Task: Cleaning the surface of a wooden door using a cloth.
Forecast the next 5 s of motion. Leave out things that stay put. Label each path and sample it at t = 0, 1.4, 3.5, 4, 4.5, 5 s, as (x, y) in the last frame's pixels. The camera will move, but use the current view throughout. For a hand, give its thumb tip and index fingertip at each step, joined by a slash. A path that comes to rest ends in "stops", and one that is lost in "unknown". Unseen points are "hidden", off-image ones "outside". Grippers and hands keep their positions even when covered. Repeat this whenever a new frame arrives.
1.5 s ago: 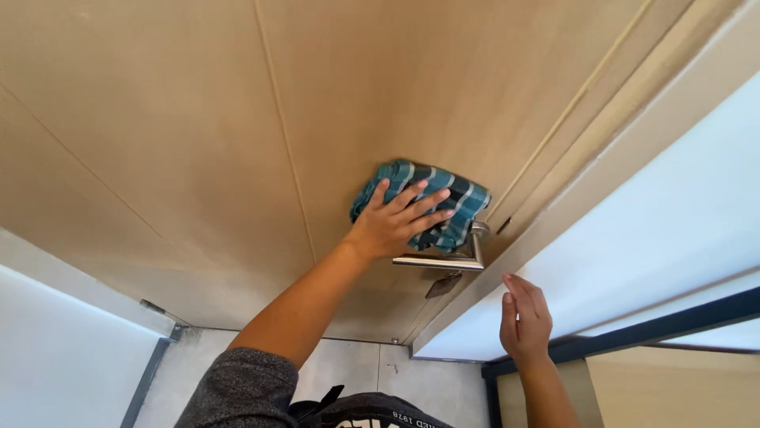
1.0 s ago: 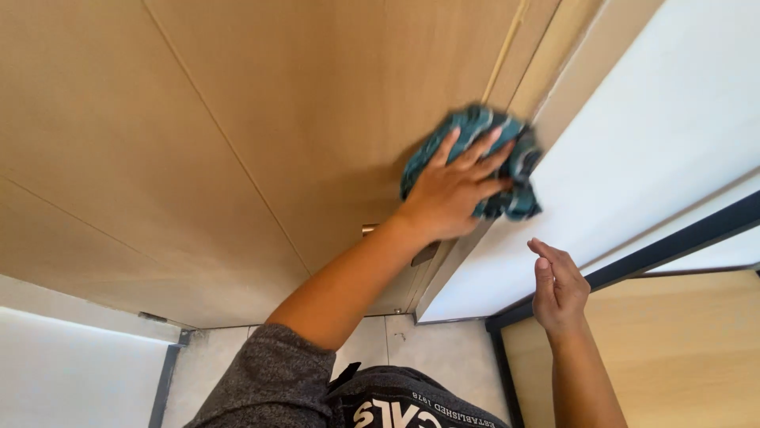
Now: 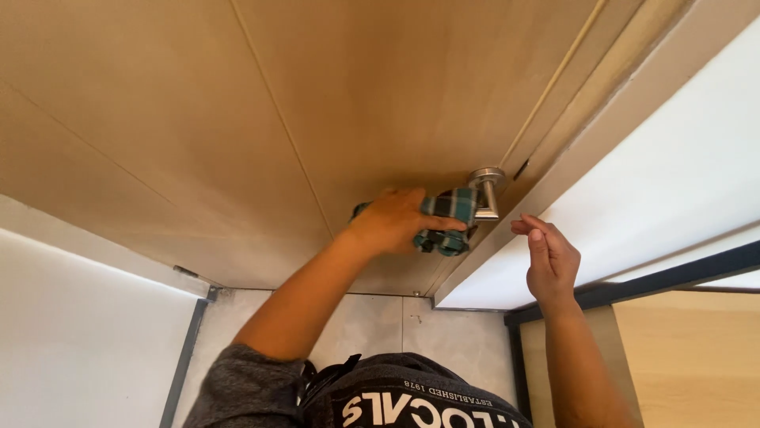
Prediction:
teal plaid cloth: (437, 219) (376, 144) outside (21, 137) (113, 125) (257, 142)
left hand: (413, 243)/(464, 230) (355, 151)/(389, 145) (66, 136)/(9, 156) (99, 122)/(34, 144) (180, 133)/(126, 140) (290, 162)/(284, 140)
right hand: (535, 228)/(523, 218) (521, 200)/(529, 199) unknown

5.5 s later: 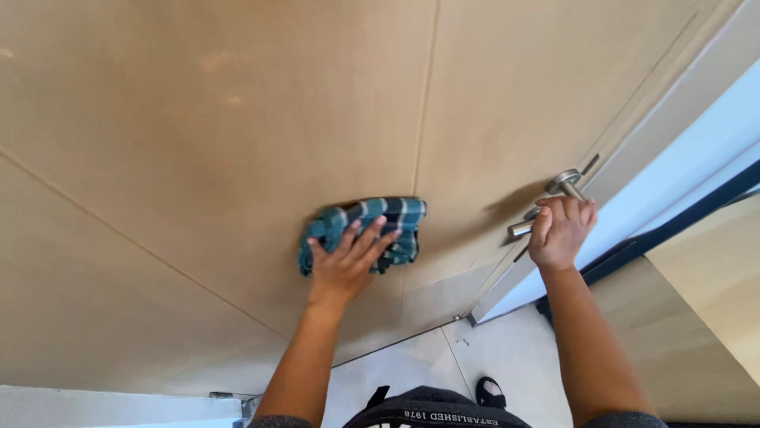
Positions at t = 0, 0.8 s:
teal plaid cloth: (363, 234) (546, 137)
left hand: (353, 246)/(376, 226) (527, 203)/(576, 157)
right hand: (543, 208)/(536, 202) (565, 239)/(597, 215)

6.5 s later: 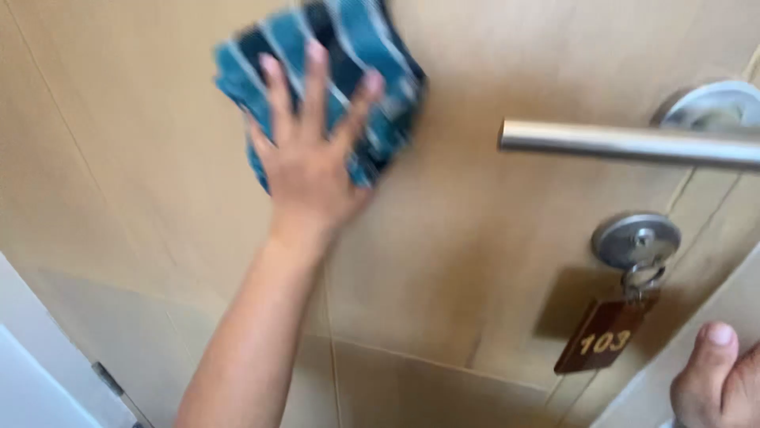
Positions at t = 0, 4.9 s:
teal plaid cloth: (323, 89) (18, 30)
left hand: (375, 179)/(379, 85) (89, 40)/outside

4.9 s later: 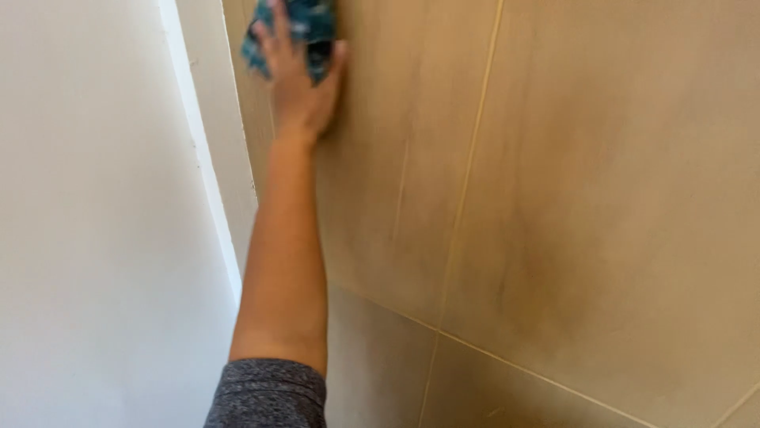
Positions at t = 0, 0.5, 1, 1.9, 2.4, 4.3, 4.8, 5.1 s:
teal plaid cloth: (292, 33) (447, 103) (568, 207) (550, 50) (392, 87) (280, 124) (654, 266) (712, 274)
left hand: (345, 47)/(283, 3) (433, 146)/(466, 110) (541, 251)/(607, 229) (666, 66)/(645, 8) (455, 88)/(415, 62) (335, 136)/(281, 117) (616, 309)/(662, 289) (509, 275)/(506, 225)

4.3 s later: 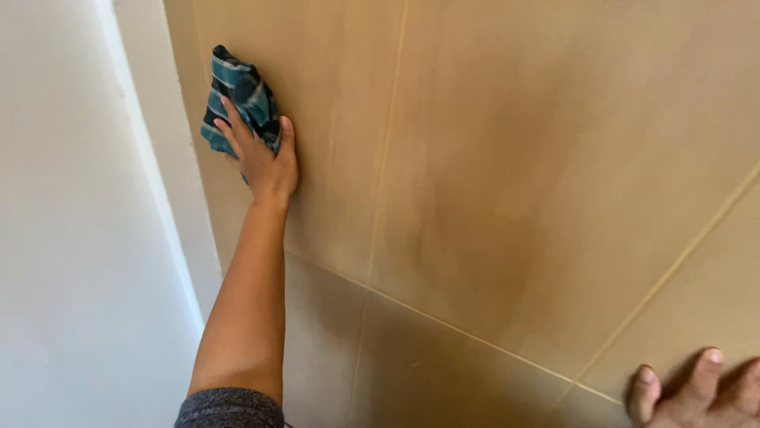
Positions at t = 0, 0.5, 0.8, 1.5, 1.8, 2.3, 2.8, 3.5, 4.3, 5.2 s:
teal plaid cloth: (241, 107) (619, 250) (671, 257) outside (585, 318) (619, 319) (733, 379) (536, 324) outside (482, 293)
left hand: (302, 121)/(242, 98) (583, 293)/(626, 272) (482, 262)/(479, 212) (458, 261)/(457, 198) (452, 261)/(455, 196) (449, 258)/(448, 197) (447, 256)/(446, 197) (453, 256)/(454, 198) (443, 255)/(446, 207) (443, 327)/(431, 281)

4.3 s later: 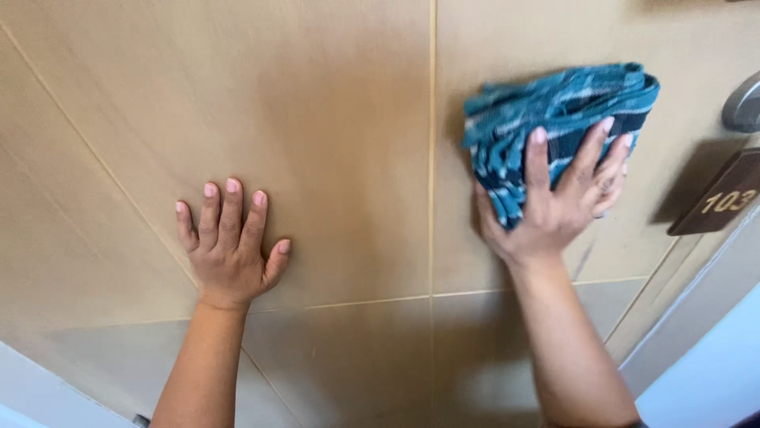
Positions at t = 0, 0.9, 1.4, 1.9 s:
teal plaid cloth: (556, 131) (348, 256) (187, 345) (416, 225)
left hand: (288, 240)/(262, 189) (326, 308)/(301, 267) (179, 345)/(166, 324) (408, 253)/(430, 230)
right hand: (467, 197)/(496, 151) (370, 295)/(358, 262) (446, 242)/(475, 202) (480, 241)/(512, 190)

